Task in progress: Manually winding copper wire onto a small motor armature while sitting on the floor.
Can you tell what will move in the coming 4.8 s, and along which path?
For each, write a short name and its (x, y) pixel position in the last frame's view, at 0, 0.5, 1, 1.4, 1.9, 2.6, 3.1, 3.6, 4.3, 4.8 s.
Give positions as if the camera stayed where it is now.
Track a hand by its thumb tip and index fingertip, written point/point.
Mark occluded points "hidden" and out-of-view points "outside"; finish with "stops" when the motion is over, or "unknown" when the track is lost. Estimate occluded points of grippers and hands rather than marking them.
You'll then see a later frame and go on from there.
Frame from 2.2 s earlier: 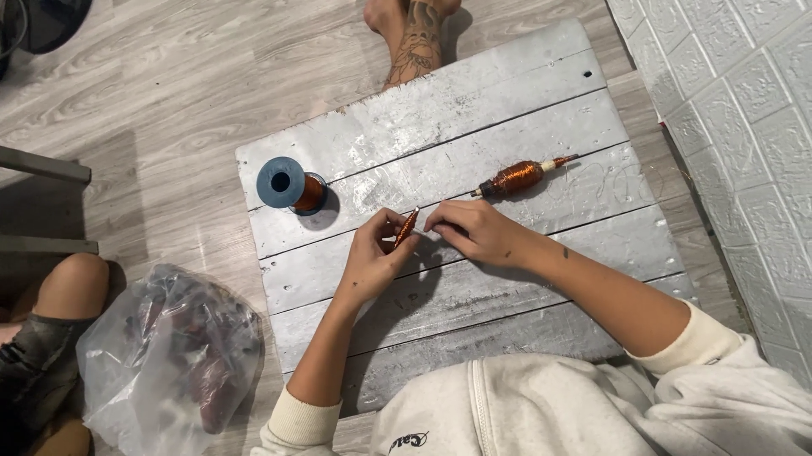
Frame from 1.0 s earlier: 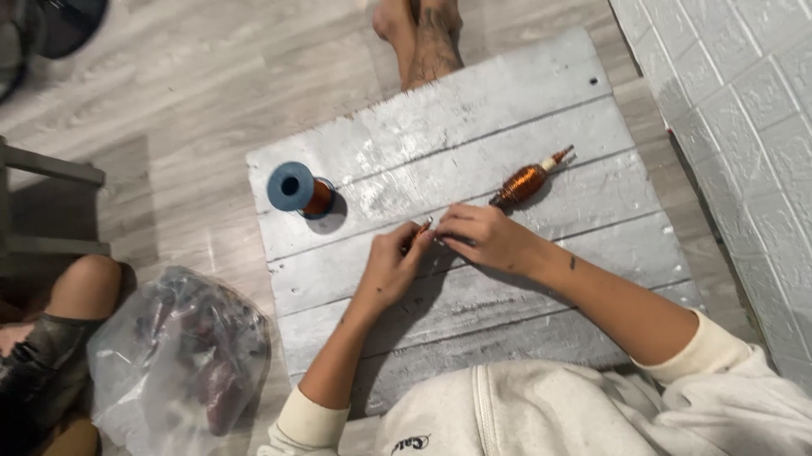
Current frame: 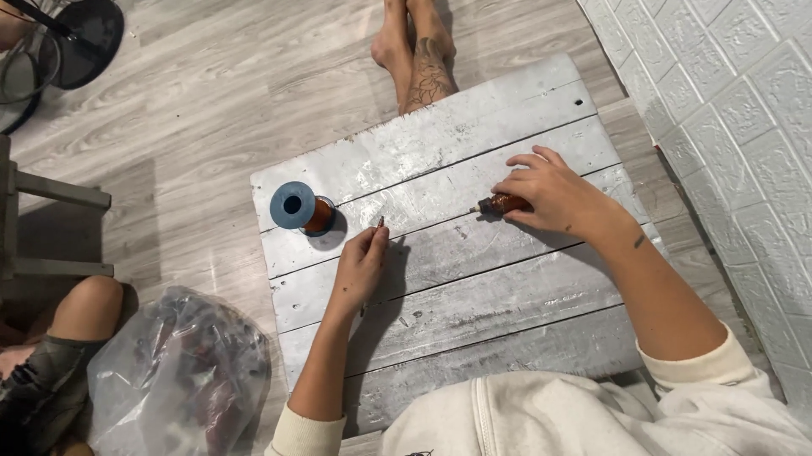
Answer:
thin metal rod with small copper winding: (377, 236) (354, 234) (344, 232) (344, 236) (389, 284) (417, 332) (347, 230) (395, 92) (298, 230) (358, 136)
large copper-wound armature: (513, 203) (507, 211) (501, 223) (496, 219) (490, 220) (504, 169) (511, 230) (494, 256) (504, 187) (499, 244)
left hand: (383, 230)/(390, 253) (355, 224)/(364, 245) (345, 221)/(356, 244) (348, 229)/(363, 251) (407, 278)/(408, 286) (435, 332)/(433, 340) (355, 230)/(362, 247) (409, 92)/(406, 118) (307, 225)/(316, 235) (367, 130)/(362, 148)
right hand: (507, 219)/(500, 193) (504, 229)/(491, 201) (499, 239)/(482, 218) (506, 230)/(488, 210) (491, 225)/(477, 211) (485, 184)/(494, 153) (526, 261)/(498, 223) (487, 281)/(476, 250) (495, 207)/(496, 173) (493, 267)/(482, 233)

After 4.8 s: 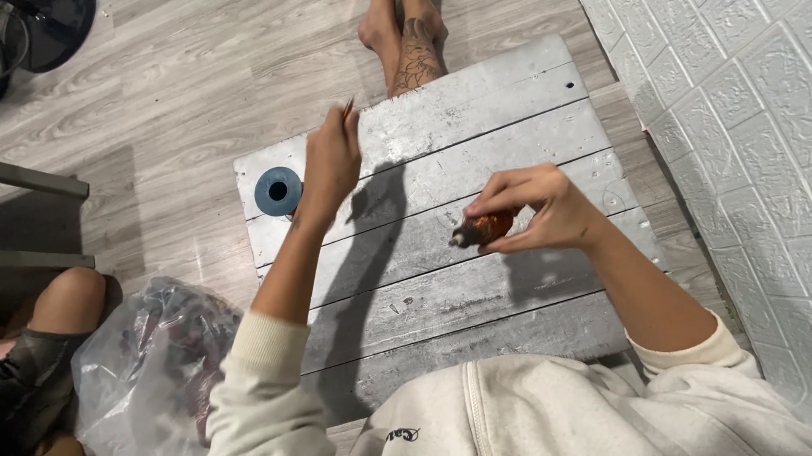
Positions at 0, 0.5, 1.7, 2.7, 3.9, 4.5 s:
thin metal rod with small copper winding: (346, 115) hidden (169, 108) (372, 223) (380, 238) (389, 228)
large copper-wound armature: (490, 225) (475, 221) (499, 195) (502, 165) stops
right hand: (483, 249)/(473, 215) (480, 230)/(461, 210) (500, 219)/(483, 189) (496, 196)/(489, 139) (418, 239)/(416, 238) (418, 238)/(417, 240)

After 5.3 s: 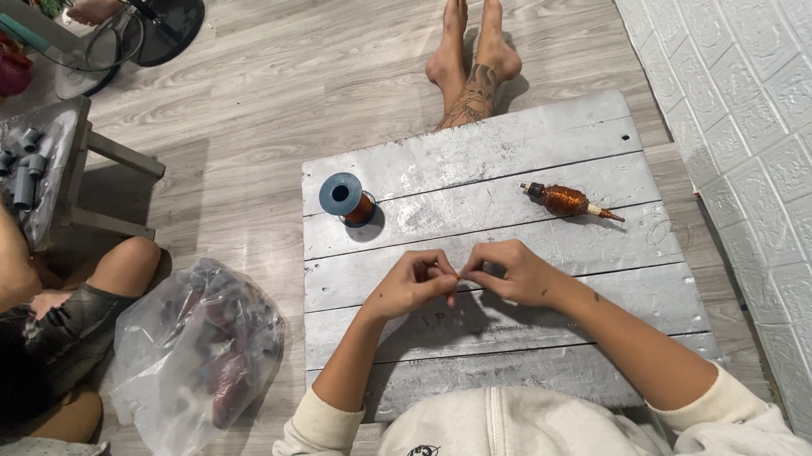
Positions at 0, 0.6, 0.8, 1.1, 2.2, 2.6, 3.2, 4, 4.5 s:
thin metal rod with small copper winding: (444, 279) (450, 267) (446, 266) (451, 269) (447, 304) (441, 261) (465, 300) (450, 272) (456, 277)
left hand: (457, 282)/(456, 282) (459, 271)/(458, 254) (459, 265)/(455, 276) (462, 272)/(459, 293) (467, 317)/(463, 333) (456, 272)/(454, 280) (470, 306)/(461, 325) (459, 284)/(451, 273) (462, 289)/(456, 284)

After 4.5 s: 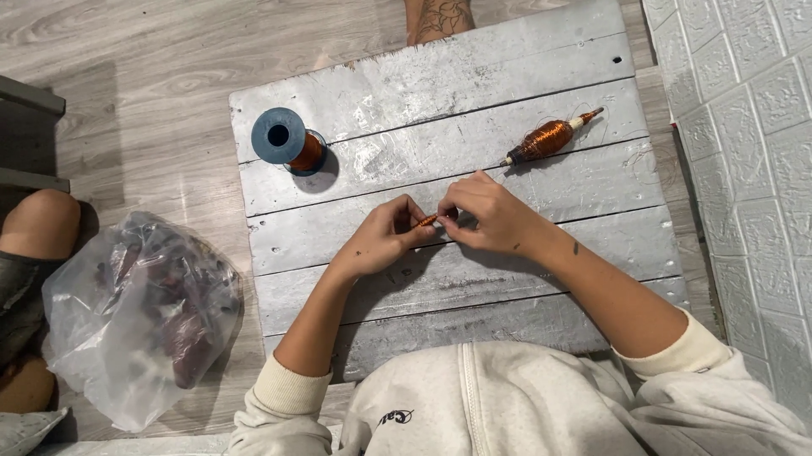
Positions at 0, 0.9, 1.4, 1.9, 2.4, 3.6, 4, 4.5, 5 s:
thin metal rod with small copper winding: (425, 222) (434, 231) (428, 208) (426, 189) (419, 190) (355, 172) (370, 163) (364, 193) (301, 189)
large copper-wound armature: (547, 139) (547, 139) (547, 139) (547, 139) (541, 153) (525, 187) (519, 182) (528, 156) (544, 169)
left hand: (432, 235)/(424, 228) (440, 232)/(438, 240) (443, 203)/(437, 220) (439, 180)/(434, 208) (434, 183)/(426, 209) (367, 150)/(359, 175) (386, 154)/(389, 185) (384, 183)/(382, 215) (309, 168)/(303, 194)
right hand: (439, 221)/(443, 217) (449, 222)/(447, 215) (453, 211)/(446, 205) (505, 174)/(498, 148) (516, 175)/(509, 143) (502, 204)/(486, 175) (490, 184)/(484, 173) (501, 175)/(504, 141) (509, 195)/(501, 158)

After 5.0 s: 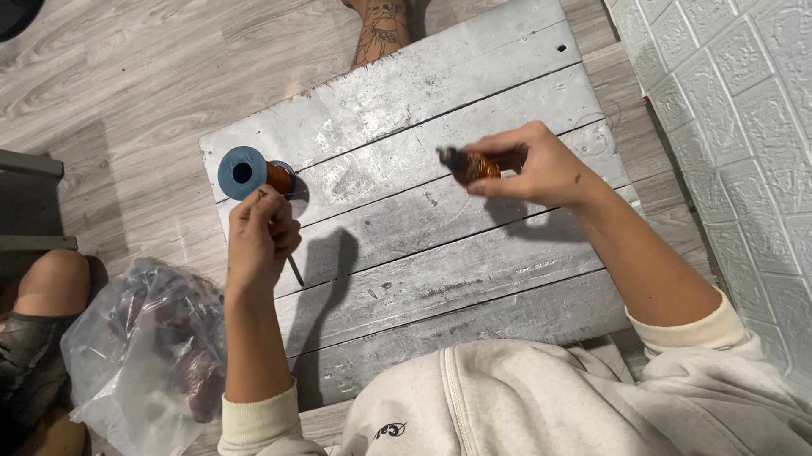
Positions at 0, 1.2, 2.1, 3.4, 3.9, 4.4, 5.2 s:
thin metal rod with small copper winding: (270, 215) (259, 173) (359, 221) (383, 208) (390, 234) (381, 210) (391, 231)
large copper-wound armature: (476, 168) (459, 174) (472, 148) stops
left hand: (275, 194)/(273, 219) (274, 156)/(286, 192) (376, 220)/(371, 240) (385, 213)/(394, 209) (391, 236)/(401, 247) (383, 212)/(389, 233) (394, 230)/(401, 248)
right hand: (469, 192)/(459, 156) (449, 170)/(443, 166) (401, 237)/(375, 182) (413, 217)/(407, 216) (412, 221)/(409, 221) (413, 227)/(412, 226) (411, 216)/(408, 216)

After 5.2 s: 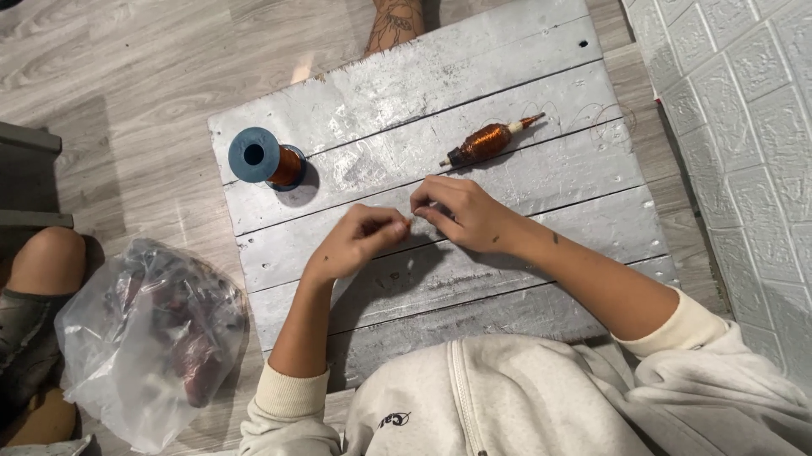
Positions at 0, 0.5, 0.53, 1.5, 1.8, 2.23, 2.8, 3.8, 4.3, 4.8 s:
thin metal rod with small copper winding: (400, 224) (389, 201) (391, 203) (408, 209) (414, 213) (401, 198) (402, 198) (412, 201) (415, 203) (409, 194)
left hand: (403, 223)/(408, 242) (399, 202)/(403, 217) (403, 205)/(408, 219) (417, 204)/(421, 216) (419, 210)/(419, 220) (410, 197)/(411, 198) (414, 196)/(416, 189) (427, 193)/(426, 194) (436, 203)/(426, 197) (426, 188)/(414, 195)
right hand: (420, 209)/(417, 209) (420, 206)/(419, 203) (420, 205)/(420, 202) (430, 191)/(426, 193) (428, 194)/(421, 188) (432, 199)/(418, 182) (433, 198)/(422, 183) (438, 196)/(422, 174) (437, 197)/(422, 176) (471, 174)/(461, 141)

